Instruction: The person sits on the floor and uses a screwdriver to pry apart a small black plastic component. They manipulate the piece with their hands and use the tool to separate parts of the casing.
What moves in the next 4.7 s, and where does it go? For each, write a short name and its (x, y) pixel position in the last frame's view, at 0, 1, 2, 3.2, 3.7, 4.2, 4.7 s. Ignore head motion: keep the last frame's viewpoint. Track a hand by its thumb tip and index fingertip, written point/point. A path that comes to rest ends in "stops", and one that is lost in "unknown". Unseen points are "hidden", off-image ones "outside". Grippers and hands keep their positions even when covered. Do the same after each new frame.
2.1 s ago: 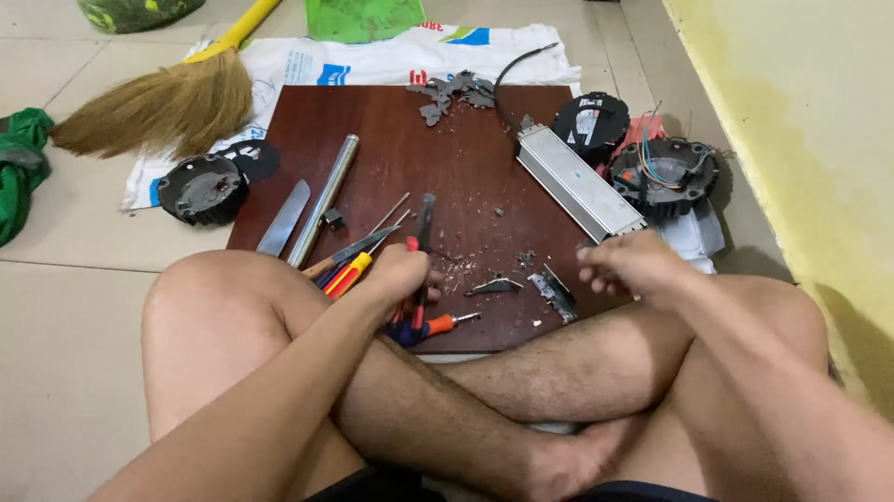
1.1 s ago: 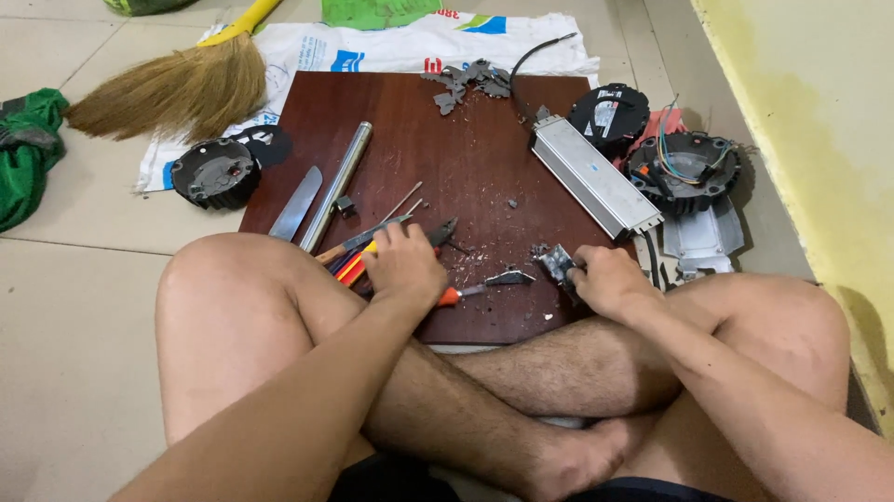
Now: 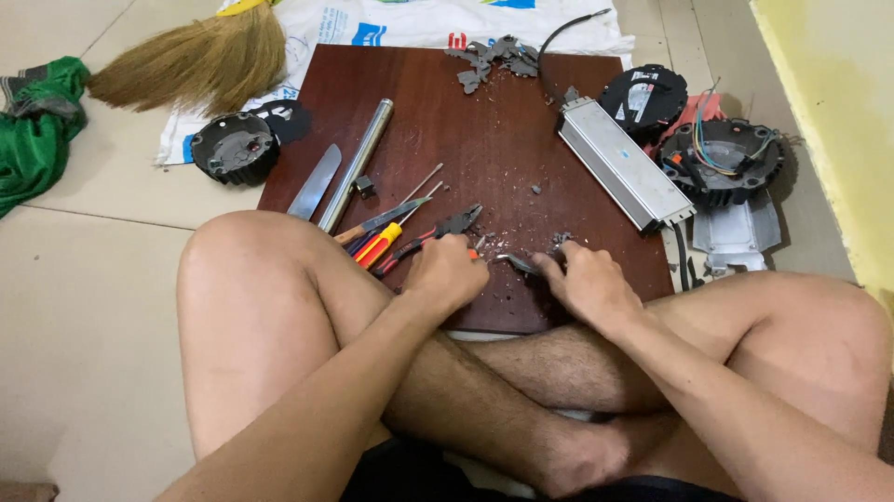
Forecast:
stubby orange and blue screwdriver: (471, 255) (479, 284) (458, 260) (506, 275) hidden hidden hidden
small black and grey plastic component: (560, 248) (560, 248) (620, 236) (539, 273) (541, 285) (555, 269) (559, 267)
flat dark casing fragment: (521, 264) (513, 52) hidden hidden hidden hidden hidden
left hand: (472, 267)/(470, 260) (478, 290)/(476, 288) (444, 264)/(440, 257) (506, 279)/(507, 274) (512, 300)/(514, 304) (541, 285)/(526, 287) (542, 272)/(541, 282)
right hand: (541, 262)/(558, 265) (559, 114)/(561, 105) (619, 239)/(627, 241) (547, 296)/(552, 279) (544, 279)/(553, 291) (552, 281)/(568, 288) (550, 275)/(564, 291)

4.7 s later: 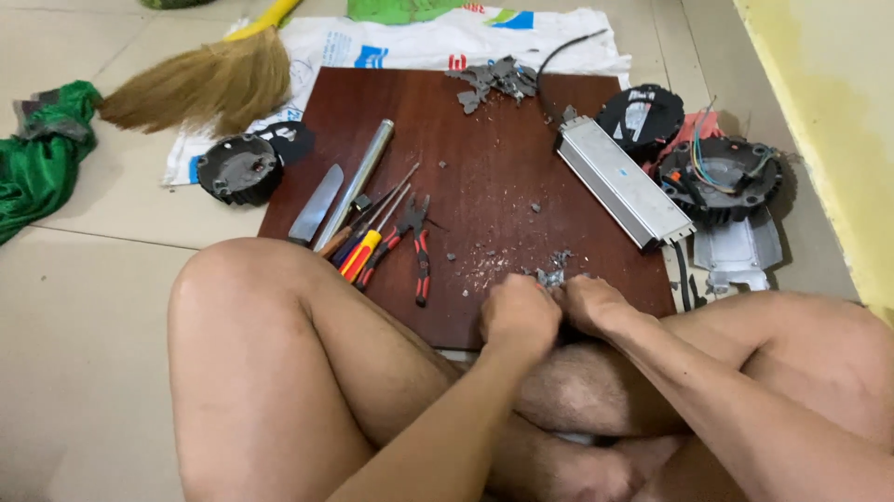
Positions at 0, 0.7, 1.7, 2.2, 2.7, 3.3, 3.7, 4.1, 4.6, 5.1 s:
stubby orange and blue screwdriver: hidden hidden (490, 294) (428, 270) (447, 283) (449, 275) (521, 308) hidden hidden hidden
left hand: (537, 290)/(537, 300) (530, 310)/(528, 310) (489, 312)/(490, 290) (395, 233)/(383, 231) (442, 272)/(424, 264) (457, 291)/(450, 267) (524, 317)/(527, 313) (538, 332)/(524, 319) (539, 317)/(542, 314) (537, 296)/(530, 309)
right hand: (547, 293)/(561, 308) (544, 286)/(560, 301) (572, 287)/(578, 273) (576, 285)/(566, 264) (578, 285)/(582, 277) (560, 294)/(563, 292) (554, 310)/(562, 308) (548, 320)/(561, 326) (561, 317)/(569, 323) (561, 317)/(568, 323)

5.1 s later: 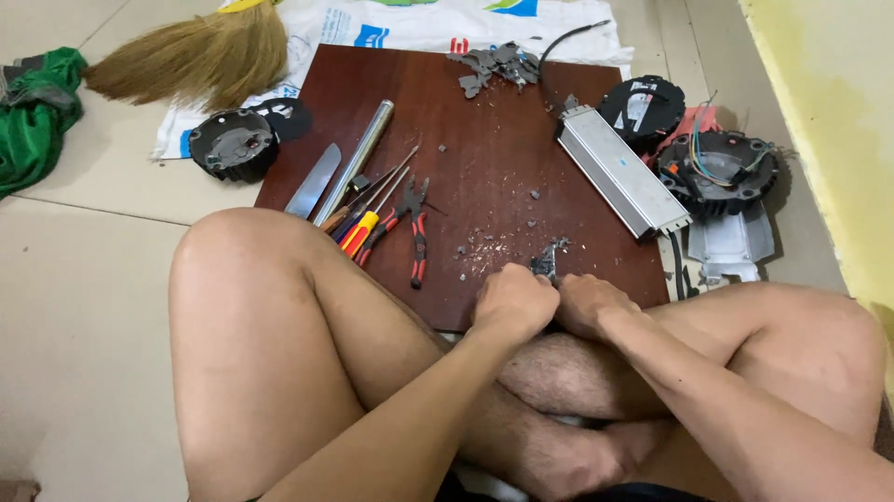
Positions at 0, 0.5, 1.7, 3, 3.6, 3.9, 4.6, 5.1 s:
stubby orange and blue screwdriver: hidden hidden (508, 284) (454, 292) stops
long screwdriver with dark blue handle: (376, 197) (376, 197) (376, 197) (376, 197) (375, 191) (372, 195) (419, 192) (515, 289)
small black and grey plastic component: (546, 265) (544, 255) (540, 288) (549, 270) (557, 268) (555, 273) stops
yellow and red screwdriver: (366, 224) (366, 224) (366, 224) (366, 224) (378, 206) (383, 198) (382, 223) (382, 248)
left hand: (540, 280)/(531, 295) (563, 297)/(552, 307) (509, 286)/(517, 283) (432, 247)/(394, 224) (374, 205)/(366, 214) (369, 214)/(368, 226) (410, 211)/(407, 203) (495, 315)/(501, 317)
right hand: (560, 304)/(566, 311) (570, 306)/(568, 313) (571, 292)/(552, 276) (572, 278)/(561, 267) (569, 286)/(576, 282) (566, 277)/(567, 280) (559, 279)/(562, 281) (556, 273)/(559, 279)

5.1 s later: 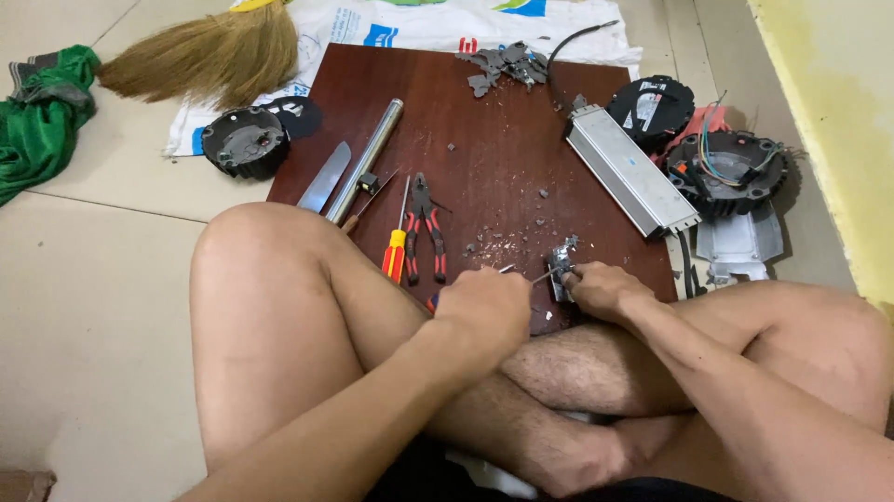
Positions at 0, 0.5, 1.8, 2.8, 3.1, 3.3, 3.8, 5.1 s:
long screwdriver with dark blue handle: (529, 284) (545, 280) (533, 284) (503, 270) (501, 281) (515, 292) (536, 307) (533, 312)
left hand: (509, 310)/(513, 313) (527, 311)/(530, 319) (542, 302)/(534, 288) (495, 283)/(504, 284) (496, 292)/(506, 296) (503, 307)/(511, 314) (518, 330)/(525, 333) (532, 350)/(536, 345)
right hand: (567, 271)/(569, 277) (561, 278)/(564, 285) (564, 275)/(571, 284) (596, 257)/(593, 250) (593, 266)/(575, 265) (599, 264)/(589, 240) (570, 302)/(576, 243) (555, 296)/(569, 250)

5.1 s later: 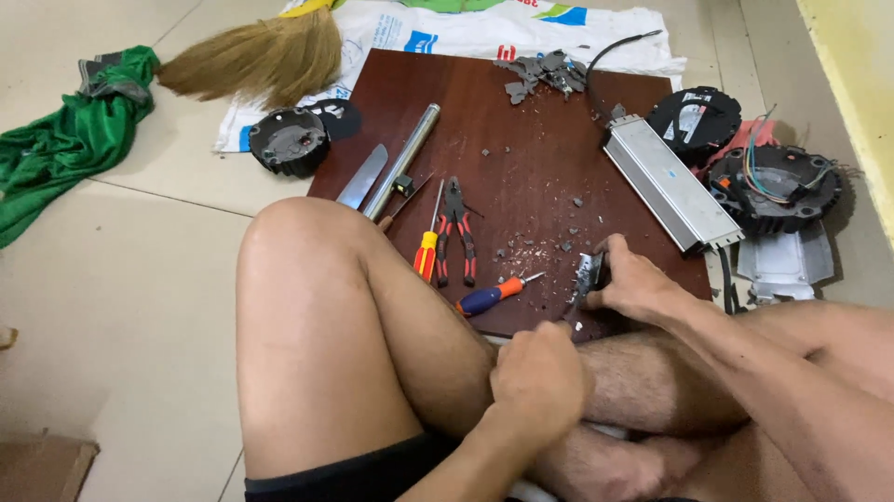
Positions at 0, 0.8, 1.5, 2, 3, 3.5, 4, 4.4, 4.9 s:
red and black pliers: (454, 227) (454, 227) (454, 227) (454, 227) (454, 227) (457, 212) (470, 217) (576, 267) (601, 282)
long screwdriver with dark blue handle: (563, 319) (571, 319) (576, 308) (556, 284) (559, 266) (610, 268) stops
small black and grey plastic component: (590, 273) (597, 274) (601, 268) (622, 259) (640, 272) (644, 268) (655, 268) (657, 271) (669, 268)
left hand: (561, 357)/(564, 353) (573, 336)/(580, 327) (577, 323)/(585, 320) (560, 304)/(566, 293) (538, 291)/(547, 281) (463, 225)/(431, 223) (474, 222)/(447, 227) (552, 283)/(544, 274) (571, 298)/(565, 278)
right hand: (585, 305)/(601, 259) (585, 299)/(610, 257) (589, 297)/(616, 257) (608, 280)/(644, 241) (652, 266)/(632, 257) (623, 256)/(631, 251) (688, 245)/(643, 244) (691, 240)/(649, 245) (703, 230)/(660, 232)

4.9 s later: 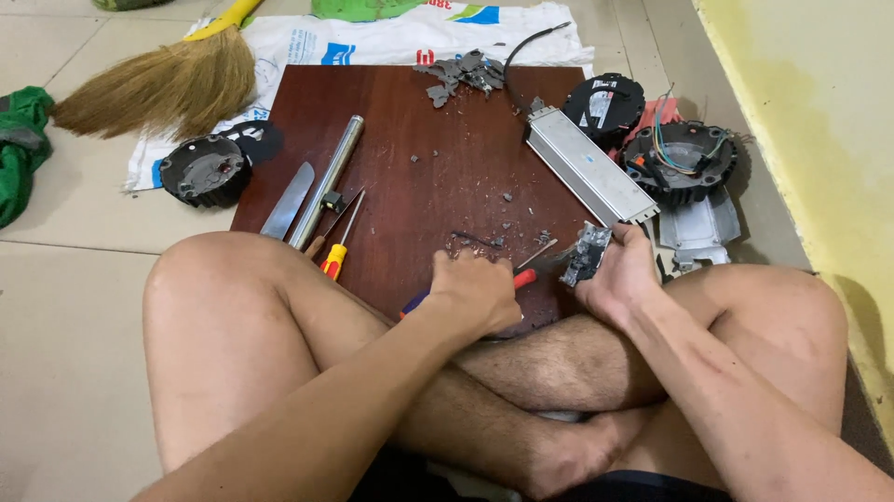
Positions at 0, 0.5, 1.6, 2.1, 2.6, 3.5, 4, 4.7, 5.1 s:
red and black pliers: (525, 278) (535, 286) (498, 289) (508, 296) (428, 252) (424, 260) stops
long screwdriver with dark blue handle: (521, 265) (521, 265) (521, 265) (521, 265) (521, 265) (484, 300) (482, 301) (481, 298) (474, 309)
small black and grey plastic component: (587, 254) (596, 267) (601, 259) (582, 261) (538, 274) (542, 259) (541, 263) stops
left hand: (501, 297)/(497, 276) (518, 316)/(509, 304) (475, 316)/(474, 299) (484, 322)/(485, 296) (469, 291)/(464, 274) (481, 311)/(494, 316) (479, 325)/(487, 323) (485, 328)/(491, 321) (482, 316)/(498, 306)
right hand: (611, 215)/(574, 221) (619, 201)/(591, 225) (603, 233)/(593, 235) (588, 234)/(580, 232) (548, 263)/(562, 247) (533, 284)/(561, 241) (534, 286)/(559, 243) (529, 287)/(551, 243) (525, 290)/(549, 246)

